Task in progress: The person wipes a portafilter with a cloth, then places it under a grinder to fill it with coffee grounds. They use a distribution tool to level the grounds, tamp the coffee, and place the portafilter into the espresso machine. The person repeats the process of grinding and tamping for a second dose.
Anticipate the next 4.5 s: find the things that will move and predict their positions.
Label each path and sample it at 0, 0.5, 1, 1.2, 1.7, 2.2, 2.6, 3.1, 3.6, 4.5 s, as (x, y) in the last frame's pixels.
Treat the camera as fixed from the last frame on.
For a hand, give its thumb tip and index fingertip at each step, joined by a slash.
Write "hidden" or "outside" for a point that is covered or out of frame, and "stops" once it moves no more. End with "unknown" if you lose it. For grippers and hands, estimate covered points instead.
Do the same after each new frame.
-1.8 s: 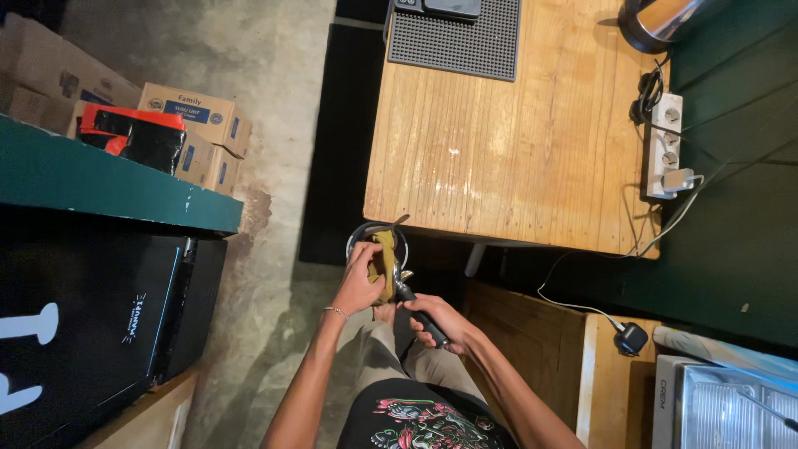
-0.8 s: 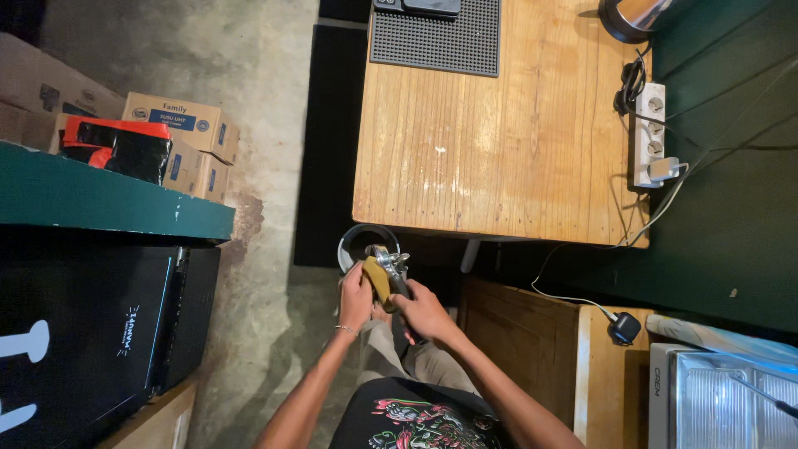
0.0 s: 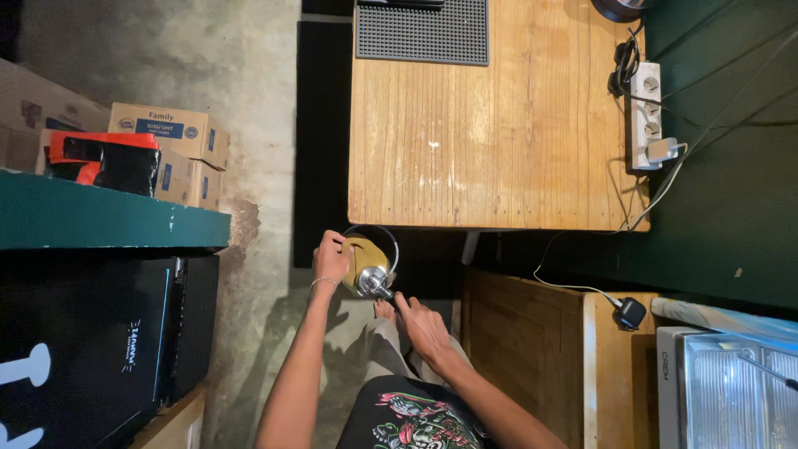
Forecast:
yellow cloth: (363, 258) (369, 264) (374, 276) (374, 276) hidden hidden hidden hidden hidden hidden
empty spouted portafilter with black handle: (384, 292) (415, 286) (533, 335) (622, 393) (715, 429) outside outside stops
left hand: (350, 248)/(343, 243) (377, 265)/(376, 244) (537, 312)/(555, 298) (627, 380)/(640, 369) (690, 446)/(697, 444) (682, 443)/(687, 446) outside outside outside outside
right hand: (400, 316)/(400, 300) (419, 300)/(409, 294) (538, 365)/(537, 356) (621, 421)/(634, 417) outside outside outside outside outside outside

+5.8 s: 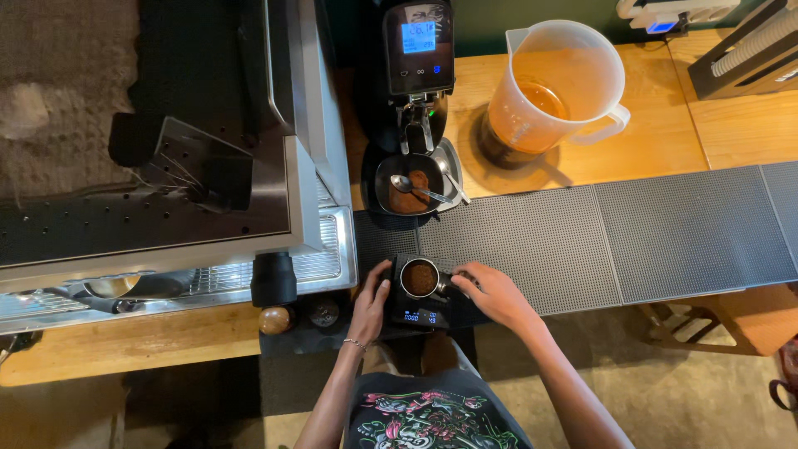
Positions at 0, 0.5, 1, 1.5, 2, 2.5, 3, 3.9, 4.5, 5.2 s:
black bowl of coffee grounds: (409, 186) (409, 186) (409, 186) (404, 194) (413, 194) (411, 197) (410, 195) (415, 202) (415, 206) (411, 214)
metal spoon: (415, 188) (415, 188) (414, 188) (422, 173) (438, 200) (431, 205) (446, 262) (435, 193) (424, 221) (446, 254)
left hand: (386, 280)/(390, 260) (383, 274)/(390, 256) (380, 251)/(378, 230) (392, 215)/(371, 211) (398, 217)/(381, 208) (396, 219)/(385, 206) (395, 217)/(381, 210) (395, 228)/(384, 207) (395, 234)/(381, 208) (392, 241)/(378, 212)
right hand: (453, 276)/(454, 275) (451, 266)/(448, 268) (443, 191)/(444, 186) (445, 180)/(437, 172) (466, 198)/(456, 196) (467, 202)/(456, 200) (491, 258)/(478, 259) (460, 202)/(451, 195) (457, 221)/(447, 217) (494, 251)/(479, 250)

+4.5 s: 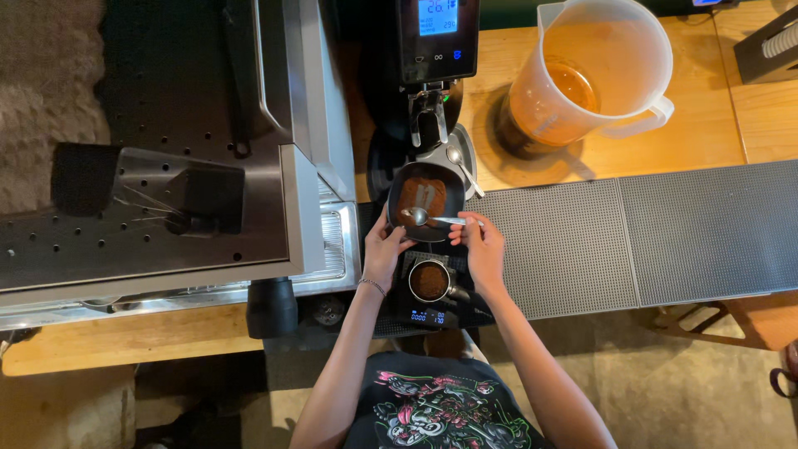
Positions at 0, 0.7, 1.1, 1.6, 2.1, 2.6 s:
metal spoon: (435, 218) (458, 260) (461, 230) (454, 230) (457, 230) (455, 280)
right hand: (472, 220)/(460, 215) (513, 259)/(496, 257) (499, 252)/(486, 243) (488, 232)/(475, 228) (505, 232)/(490, 228) (498, 285)/(484, 284)

